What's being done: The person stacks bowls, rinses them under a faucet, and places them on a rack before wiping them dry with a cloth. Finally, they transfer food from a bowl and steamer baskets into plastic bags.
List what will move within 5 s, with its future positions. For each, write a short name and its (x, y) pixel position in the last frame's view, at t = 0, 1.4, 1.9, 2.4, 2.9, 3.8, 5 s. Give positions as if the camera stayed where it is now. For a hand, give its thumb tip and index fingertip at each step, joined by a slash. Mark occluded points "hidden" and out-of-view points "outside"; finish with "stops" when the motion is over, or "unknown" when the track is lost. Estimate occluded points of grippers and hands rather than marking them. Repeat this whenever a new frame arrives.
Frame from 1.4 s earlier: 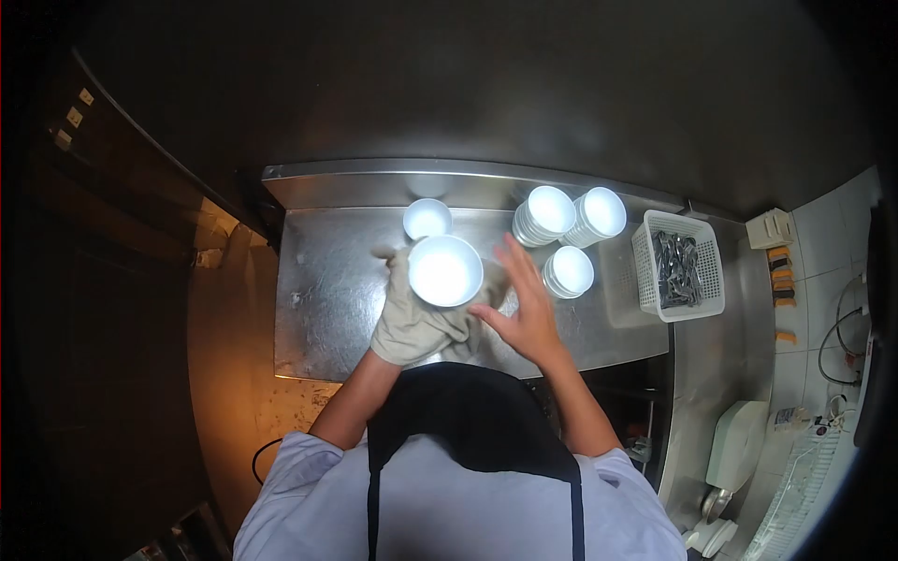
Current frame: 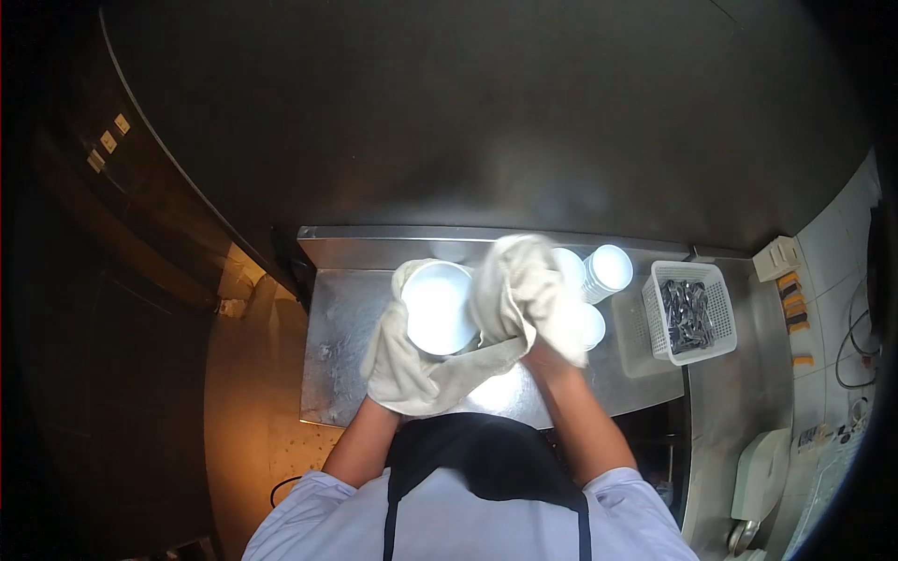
beige drying cloth: (470, 358) (427, 361) (422, 345) (422, 344) (431, 346) (417, 317) (435, 348)
small white bowl: (441, 307) (414, 314) (450, 275) stops
small white bowl: (589, 325) (589, 325) (589, 325) (591, 319) (592, 316) (383, 263) (458, 312)
left hand: (459, 342)/(447, 298) (417, 318)/(405, 308) (427, 275)/(426, 278) (430, 278)/(431, 283) (443, 334)/(439, 314) (331, 272)/(339, 246) (468, 346)/(455, 296)
right hand: (527, 302)/(523, 277) (448, 332)/(433, 341) (573, 345)/(579, 329) (588, 335)/(588, 337) (614, 331)/(603, 331) (539, 360)/(536, 311) (464, 322)/(449, 317)

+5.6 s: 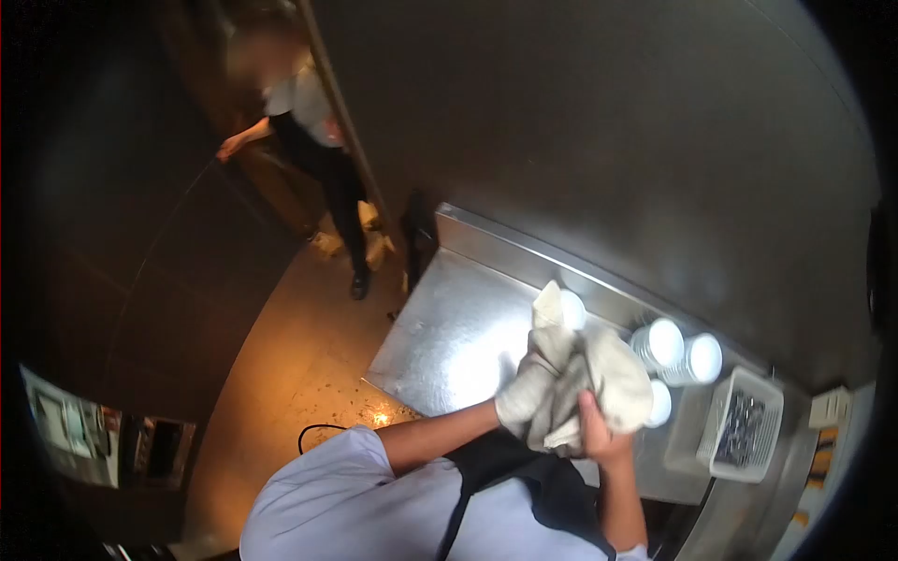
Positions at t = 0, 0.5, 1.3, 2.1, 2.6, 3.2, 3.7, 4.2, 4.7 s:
beige drying cloth: (575, 379) (548, 371) (549, 368) hidden hidden (508, 463) (551, 446) (473, 380) (531, 441)
small white bowl: (655, 403) (655, 403) (655, 403) (655, 403) (655, 403) (663, 397) (594, 397) (416, 306) (536, 378)
left hand: (570, 356)/(583, 356) (550, 361)/(555, 347) (540, 301)/(537, 295) unknown
right hand: (577, 394)/(587, 361) (574, 380)/(573, 364) (574, 432)/(569, 424) unknown

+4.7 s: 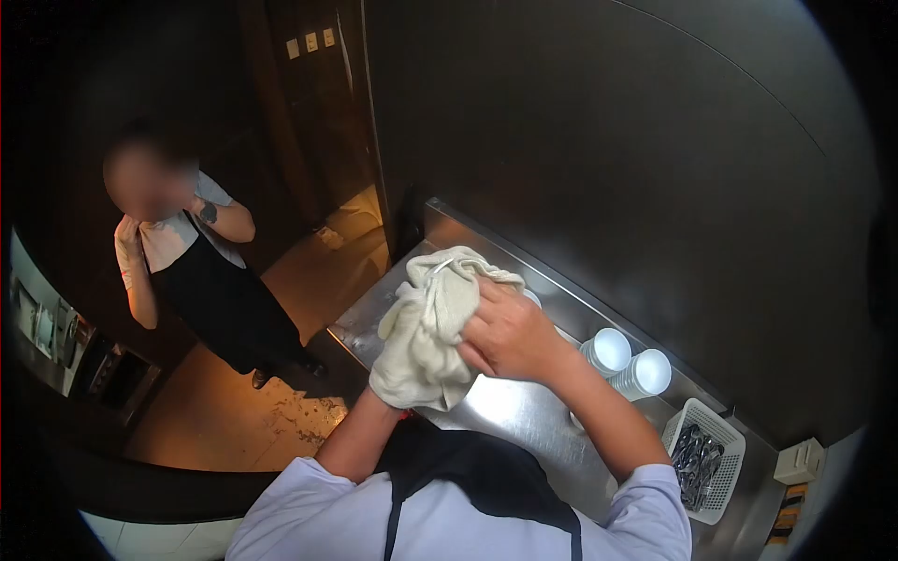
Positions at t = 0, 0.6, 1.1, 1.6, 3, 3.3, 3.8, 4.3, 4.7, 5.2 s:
beige drying cloth: (432, 330) (524, 360) (436, 353) (447, 372) (488, 367) (487, 354) (487, 356) (486, 371) (479, 379) (474, 375)
small white bowl: (446, 278) (459, 309) hidden hidden (502, 320) (515, 296) stops
left hand: (438, 310)/(448, 283) (414, 310)/(441, 294) (461, 352)/(468, 339) (464, 372)/(471, 353) (487, 320)/(482, 319) (493, 304)/(488, 297) (498, 297)/(494, 295) (473, 358)/(473, 333) (466, 371)/(459, 345) (474, 339)/(466, 351)
right hand: (462, 343)/(459, 317) (590, 313)/(571, 287) (454, 350)/(455, 320) (490, 360)/(489, 337) (524, 386)/(510, 378) (525, 418)/(523, 415) (573, 434)/(578, 428) (580, 423)/(587, 415) (579, 422)/(581, 420) (569, 433)/(580, 425)

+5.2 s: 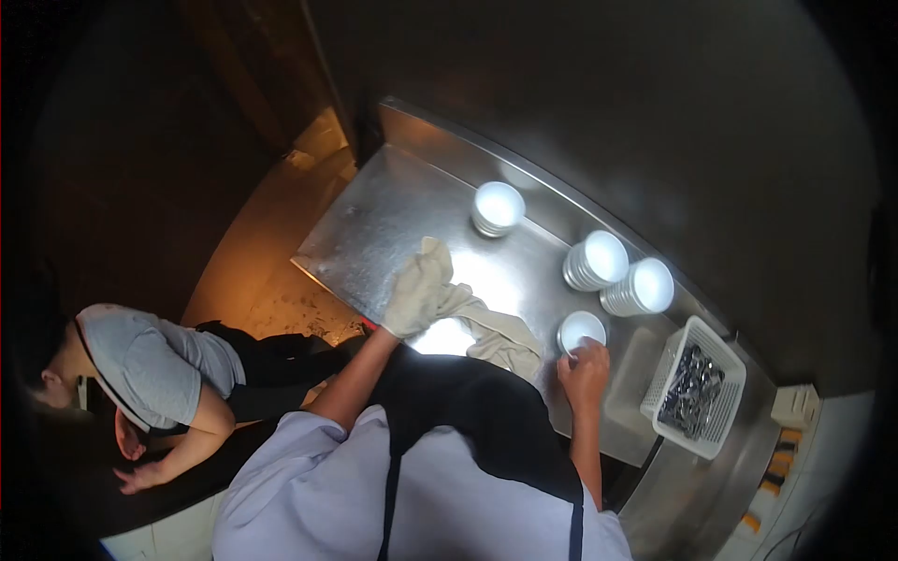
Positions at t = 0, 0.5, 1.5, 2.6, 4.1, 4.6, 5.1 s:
beige drying cloth: (452, 304) (445, 317) (416, 328) (375, 326) (388, 349) (335, 353) (351, 347)
small white bowl: (581, 334) (572, 329) (473, 289) (340, 269) hidden hidden hidden
left hand: (447, 263)/(441, 276) (438, 290)/(425, 279) (425, 272)/(467, 260) (294, 296)/(288, 290) (405, 338)/(409, 342) (369, 342)/(369, 309) (374, 366)/(375, 352)
right hand: (566, 358)/(578, 348) (560, 350)/(587, 310) (474, 350)/(508, 243) (519, 315)/(501, 290) (415, 348)/(413, 330) (368, 368)/(346, 341) (378, 321)/(358, 291)

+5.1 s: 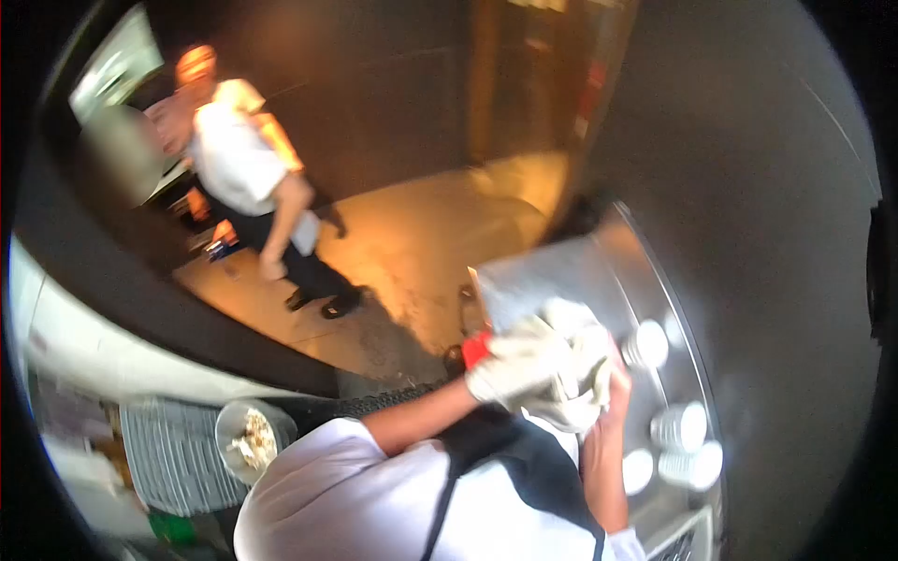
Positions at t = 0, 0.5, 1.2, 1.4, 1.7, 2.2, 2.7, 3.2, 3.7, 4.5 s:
beige drying cloth: (554, 365) (562, 380) (601, 406) (592, 381) (573, 361) (562, 313) (556, 303) (555, 341) (574, 363) (616, 351)
small white bowl: hidden hidden (600, 348) (598, 339) (596, 327) (593, 309) (589, 292) (574, 339) (581, 353) (666, 341)
left hand: (561, 390)/(566, 380) (582, 373)/(595, 353) (583, 342)/(601, 333) (612, 401)/(613, 386) (599, 351)/(601, 344) (577, 308)/(572, 298) (584, 302)/(586, 290) (554, 318)/(562, 306) (567, 327)/(573, 322) (658, 324)/(661, 315)
right hand: (601, 360)/(591, 330) (592, 394)/(606, 360) (657, 416)/(688, 389) (602, 413)/(643, 386) (623, 353)/(608, 328) (606, 296)/(590, 281) (600, 333)/(583, 316) (608, 351)/(606, 331) (603, 377)/(611, 356) (591, 435)/(590, 430)

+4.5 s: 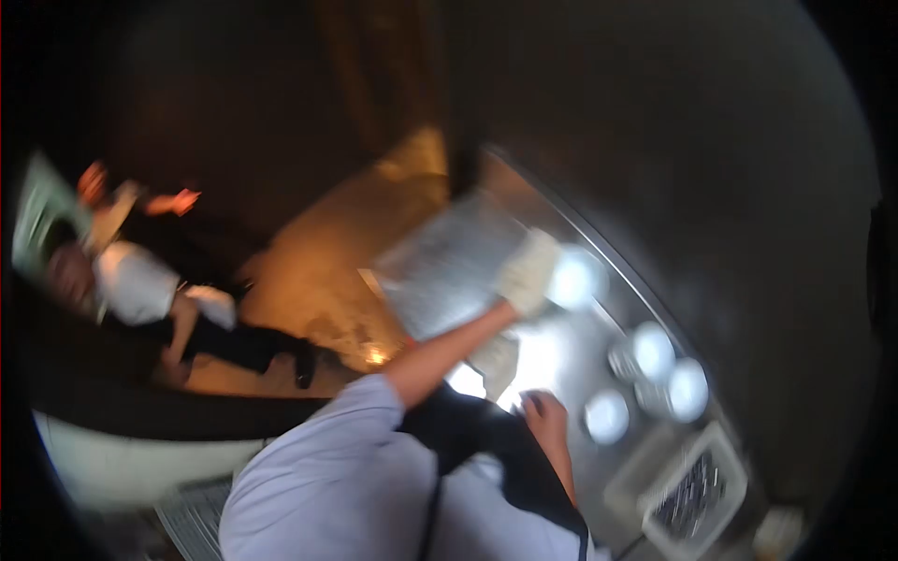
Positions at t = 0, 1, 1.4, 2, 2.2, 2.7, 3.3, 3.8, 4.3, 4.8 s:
beige drying cloth: (512, 309) (519, 292) (485, 304) (486, 320) (526, 356) (493, 395) (496, 406) (474, 382) (470, 377) (467, 389)
small white bowl: (606, 417) (606, 416) (595, 412) (735, 548) (728, 496) (563, 389) (568, 398) (509, 337) (436, 282) (481, 321)
left hand: (552, 262)/(552, 250) (551, 250)/(545, 253) (479, 253)/(482, 260) (484, 288)/(493, 280) (536, 380)/(543, 349) (541, 421)/(554, 373) (536, 432)/(551, 372) (454, 327)/(507, 323) (367, 289)/(403, 266) (431, 323)/(450, 305)
right hand: (528, 401)/(527, 395) (587, 429)/(593, 426) (579, 433)/(583, 424) outside/(725, 558) (708, 526)/(715, 514) (557, 436)/(576, 404) (527, 436)/(556, 401) (511, 433)/(524, 416) (613, 459)/(632, 428) (579, 439)/(595, 409)

